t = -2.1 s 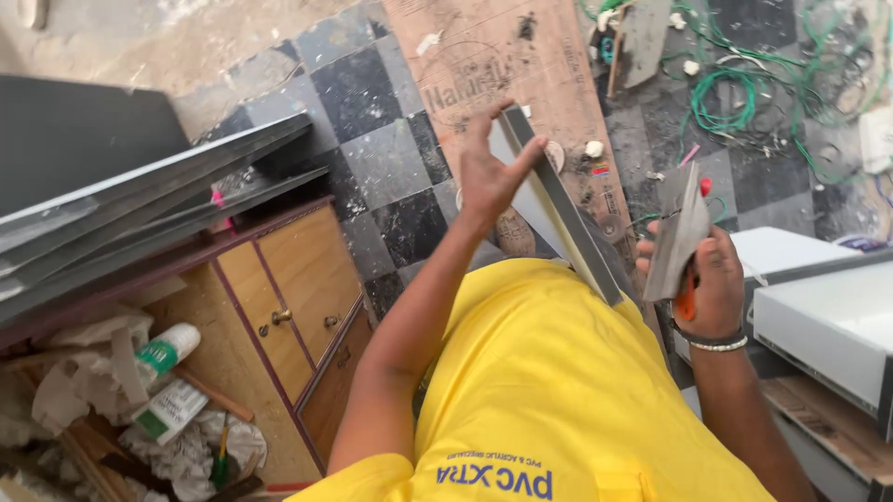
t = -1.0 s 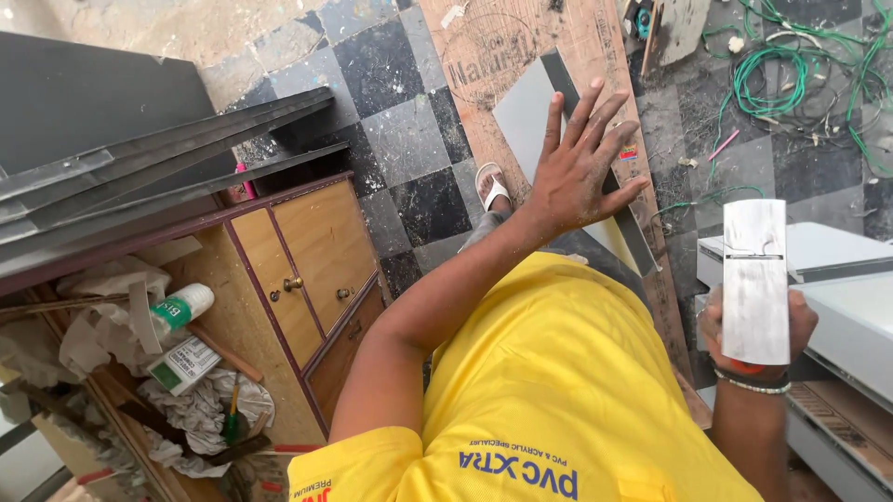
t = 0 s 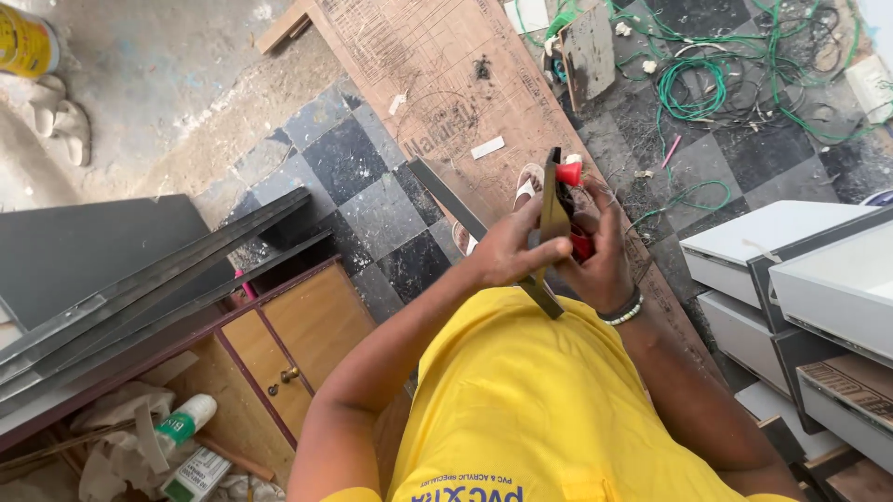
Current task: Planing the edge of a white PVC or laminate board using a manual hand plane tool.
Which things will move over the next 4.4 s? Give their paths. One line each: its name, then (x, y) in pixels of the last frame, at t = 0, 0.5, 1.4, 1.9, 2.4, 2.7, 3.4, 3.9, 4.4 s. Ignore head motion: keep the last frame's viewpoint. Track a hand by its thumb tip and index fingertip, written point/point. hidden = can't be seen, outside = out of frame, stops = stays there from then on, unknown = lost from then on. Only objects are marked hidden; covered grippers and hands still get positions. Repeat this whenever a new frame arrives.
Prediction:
hand plane with red handles: (558, 213) (547, 217) (606, 199) (619, 285) (617, 308) (481, 200) (500, 213) (579, 291) (501, 219)
white board with dark grey edges: (481, 234) (481, 234) (481, 234) (488, 220) (515, 217) (499, 233) (495, 223) (497, 209) (503, 226)
left hand: (565, 249)/(565, 199) (551, 224)/(550, 217) (568, 242)/(552, 194) (544, 255)/(534, 239) (431, 126)/(456, 140) (411, 142)/(446, 150) (411, 131)/(448, 149) (416, 128)/(450, 149) (420, 129)/(446, 142)
right hand: (550, 252)/(587, 183) (574, 200)/(591, 161) (634, 211)/(599, 195) (622, 311)/(622, 279) (613, 341)/(616, 315) (494, 241)/(495, 222) (510, 249)/(508, 226) (578, 322)/(572, 298) (505, 251)/(502, 226)

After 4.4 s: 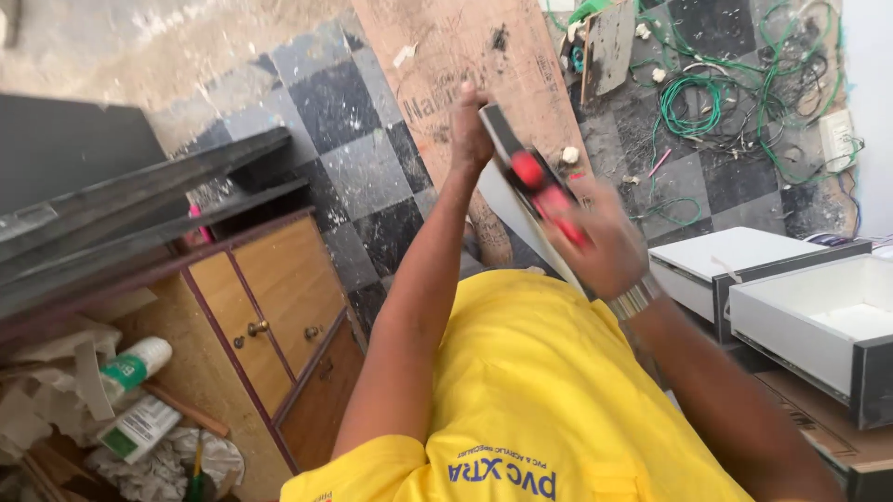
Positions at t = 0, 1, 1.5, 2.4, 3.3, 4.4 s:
hand plane with red handles: (548, 199) (617, 288) (531, 146) (593, 259) (608, 277) (480, 48)
white board with dark grey edges: (526, 206) (531, 187) (529, 196) (522, 183) (527, 186) (534, 187)
left hand: (461, 86)/(483, 107) (477, 72)/(504, 103) (465, 83)/(492, 91) (472, 78)/(499, 111) (485, 81)/(504, 103) (489, 85)/(496, 80)
right hand: (547, 233)/(548, 207) (609, 317)/(611, 293) (532, 184)/(539, 163) (589, 291)/(592, 267) (600, 303)/(605, 279) (489, 99)/(491, 79)

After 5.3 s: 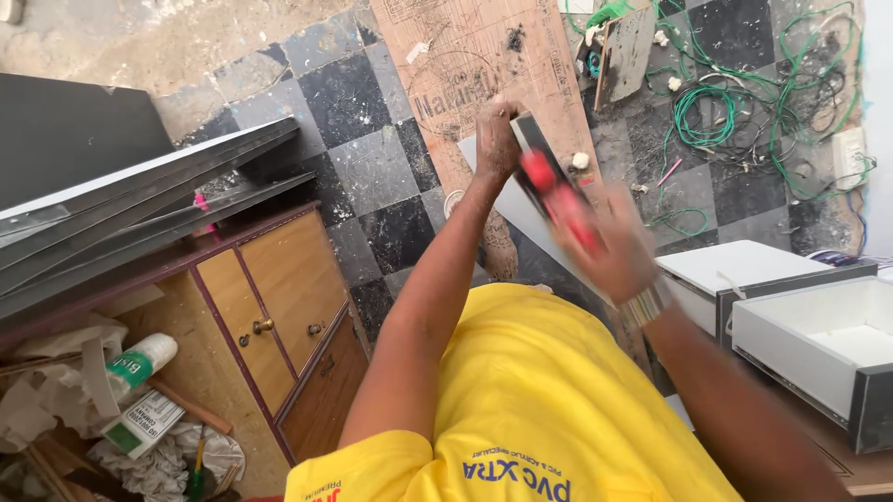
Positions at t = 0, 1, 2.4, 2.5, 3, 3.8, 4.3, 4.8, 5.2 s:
hand plane with red handles: (558, 199) (685, 256) (556, 152) (504, 64) (683, 237) (663, 295) (659, 312) (622, 329) (580, 349)
white board with dark grey edges: (541, 216) (565, 197) (548, 207) (549, 202) (554, 200) (535, 233) (526, 239) (507, 244) (502, 244)
left hand: (490, 106)/(503, 94) (507, 80)/(526, 109) (507, 96)/(523, 111) (503, 99)/(515, 107) (533, 123)/(528, 103) (559, 255)/(508, 215) (582, 316)/(520, 254) (556, 303)/(501, 245) (443, 175)/(468, 140)
right hand: (556, 231)/(559, 202) (669, 280)/(683, 258) (557, 182)/(563, 161) (515, 108)/(521, 86) (679, 245)/(687, 232) (666, 308)/(670, 289) (665, 326)/(669, 307) (619, 352)/(630, 331) (574, 376)/(582, 357)

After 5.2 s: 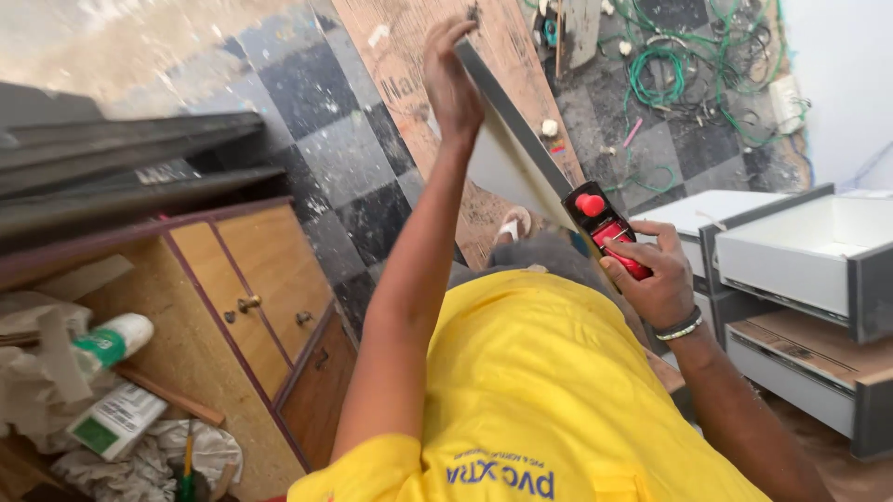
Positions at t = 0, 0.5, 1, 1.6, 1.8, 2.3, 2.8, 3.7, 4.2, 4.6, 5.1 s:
hand plane with red handles: (608, 234) (571, 178) (500, 66) (653, 116) (670, 177) (604, 188) (547, 136) (690, 156) (672, 168) (610, 166) (585, 123)
white board with dark grey edges: (511, 142) (499, 133) (523, 164) (531, 109) (530, 120) (525, 135) (508, 131) (537, 126) (546, 118) (509, 115) (525, 109)
left hand: (446, 59)/(464, 35) (434, 20)/(479, 47) (446, 44)/(467, 47) (479, 38)/(453, 16) (504, 60)/(462, 22) (443, 34)/(462, 30) (441, 38)/(464, 27) (565, 170)/(559, 143) (563, 136)/(555, 127) (427, 23)/(472, 57) (445, 0)/(481, 46)
right hand: (605, 264)/(611, 241) (573, 218)/(578, 195) (506, 97)/(510, 78) (672, 111)/(662, 120) (696, 176)/(682, 178) (609, 222)/(612, 194) (556, 171)/(553, 147) (689, 168)/(693, 162) (668, 187)/(674, 178) (621, 204)/(622, 179) (591, 157)/(592, 134)

